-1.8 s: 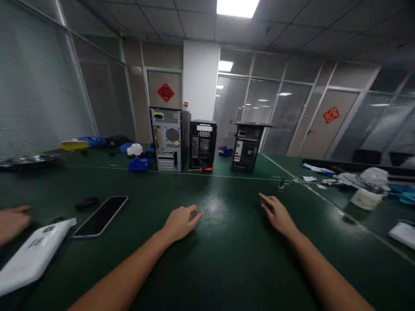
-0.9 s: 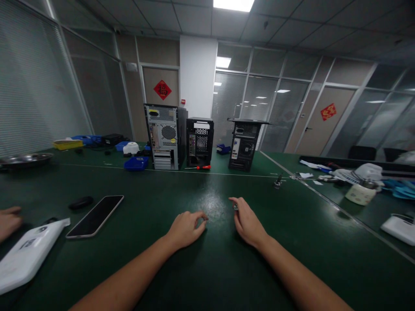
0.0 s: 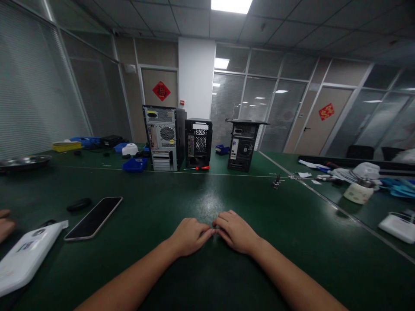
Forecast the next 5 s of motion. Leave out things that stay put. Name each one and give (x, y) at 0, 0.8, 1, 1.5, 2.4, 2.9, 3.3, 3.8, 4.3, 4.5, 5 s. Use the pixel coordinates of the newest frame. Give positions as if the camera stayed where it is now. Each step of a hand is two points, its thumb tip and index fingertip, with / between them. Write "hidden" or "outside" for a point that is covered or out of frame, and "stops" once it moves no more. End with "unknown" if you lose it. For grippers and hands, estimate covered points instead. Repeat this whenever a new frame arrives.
small round metal part: (215, 230) (282, 204) (282, 204) (282, 204) (282, 204) (279, 204) (256, 212) (215, 227) (214, 228) (228, 222) (255, 211)
left hand: (214, 231)/(208, 238) (188, 208)/(183, 219) (185, 205)/(181, 216) (184, 205)/(181, 216) (184, 206)/(181, 217) (184, 206)/(180, 217) (188, 209)/(182, 220) (213, 232)/(209, 233) (212, 231)/(210, 234) (213, 232)/(210, 238) (192, 209)/(189, 219)
right hand: (216, 230)/(215, 229) (290, 193)/(286, 195) (288, 198)/(289, 196) (284, 202)/(279, 197) (282, 201)/(280, 198) (277, 201)/(280, 204) (267, 205)/(265, 200) (211, 239)/(204, 212) (214, 236)/(211, 228) (211, 234)/(211, 233) (265, 199)/(265, 201)

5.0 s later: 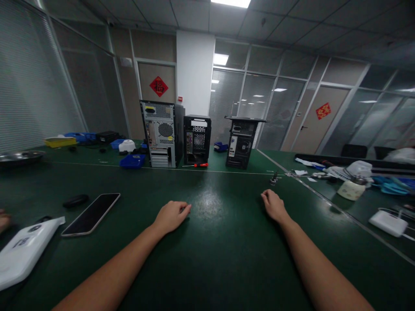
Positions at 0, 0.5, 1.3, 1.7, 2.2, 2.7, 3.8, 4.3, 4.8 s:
small round metal part: (252, 207) (272, 200) (272, 200) (272, 200) (272, 200) (272, 200) (217, 212) hidden hidden
left hand: (191, 205)/(188, 215) (188, 204)/(186, 214) (189, 204)/(186, 215) (189, 204)/(184, 215) (189, 205)/(184, 216) (189, 205)/(184, 216) (205, 217)/(204, 219) (212, 224)/(208, 230) (187, 202)/(185, 209)
right hand: (262, 195)/(262, 197) (278, 193)/(276, 187) (275, 196)/(273, 195) (272, 197)/(272, 197) (273, 197)/(271, 197) (272, 196)/(272, 196) (220, 219)/(211, 202) (211, 224)/(210, 224) (274, 194)/(271, 194)

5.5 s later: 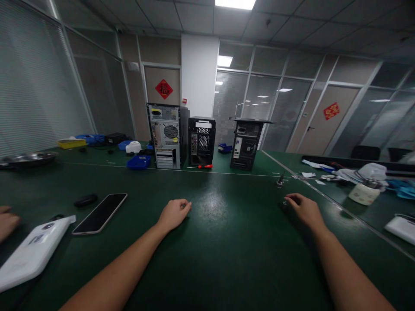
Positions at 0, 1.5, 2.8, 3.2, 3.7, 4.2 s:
small round metal part: (285, 202) (287, 203) (226, 214) (218, 225) (220, 224) hidden
left hand: (191, 203)/(190, 210) (192, 204)/(190, 212) (210, 219)/(206, 219) (215, 225)/(215, 220) (215, 226)/(214, 226) (200, 208)/(195, 217)
right hand: (287, 199)/(287, 198) (287, 199)/(289, 204) (229, 219)/(219, 208) (220, 230)/(210, 211) (221, 229)/(218, 221) (250, 201)/(248, 202)

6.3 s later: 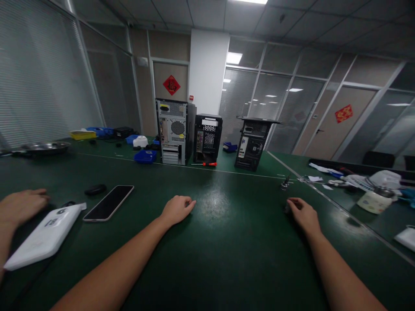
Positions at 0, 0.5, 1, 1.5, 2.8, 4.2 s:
small round metal part: (288, 207) (260, 202) (221, 221) (221, 222) (287, 206) (287, 206)
left hand: (196, 201)/(190, 210) (202, 208)/(196, 213) (217, 223)/(215, 223) (217, 224)/(215, 222) (192, 200)/(188, 204) (193, 201)/(189, 204)
right hand: (288, 201)/(288, 201) (257, 204)/(255, 194) (223, 227)/(217, 204) (222, 226)/(219, 220) (288, 198)/(287, 196) (286, 201)/(288, 202)

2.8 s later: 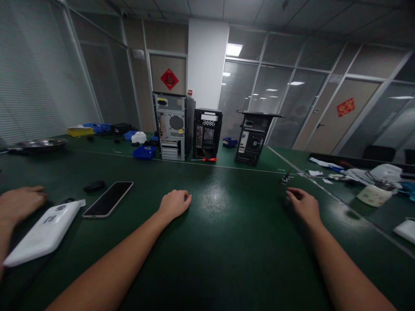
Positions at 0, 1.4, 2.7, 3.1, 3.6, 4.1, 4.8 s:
small round metal part: (288, 199) (288, 199) (233, 204) (255, 203) (277, 202) (294, 201) (294, 201)
left hand: (192, 196)/(188, 200) (193, 197)/(189, 200) (216, 217)/(216, 216) (219, 216)/(214, 225) (204, 201)/(204, 202) (199, 198)/(198, 200) (199, 198)/(198, 201)
right hand: (288, 192)/(288, 190) (286, 195)/(288, 196) (231, 211)/(227, 202) (224, 215)/(222, 215) (289, 193)/(288, 193) (303, 195)/(303, 192) (296, 197)/(296, 197)

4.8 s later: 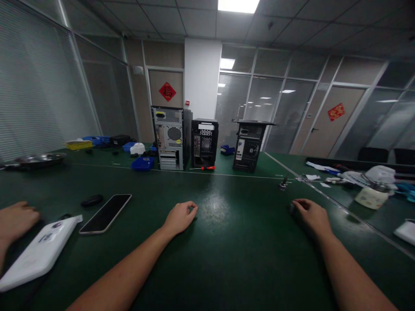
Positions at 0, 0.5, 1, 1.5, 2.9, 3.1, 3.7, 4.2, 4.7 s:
small round metal part: (292, 207) (293, 207) (285, 204) (221, 225) hidden hidden (296, 207) (296, 207) (272, 215)
left hand: (198, 208)/(197, 211) (198, 208)/(197, 211) (198, 210)/(198, 212) (218, 225)/(217, 223) (194, 204)/(192, 211) stops
right hand: (295, 203)/(295, 203) (293, 203)/(295, 207) (282, 206)/(282, 198) (222, 233)/(214, 210) (292, 201)/(290, 200) (295, 197)/(296, 194) (299, 204)/(299, 201) (296, 205)/(297, 204) (294, 205)/(294, 203)

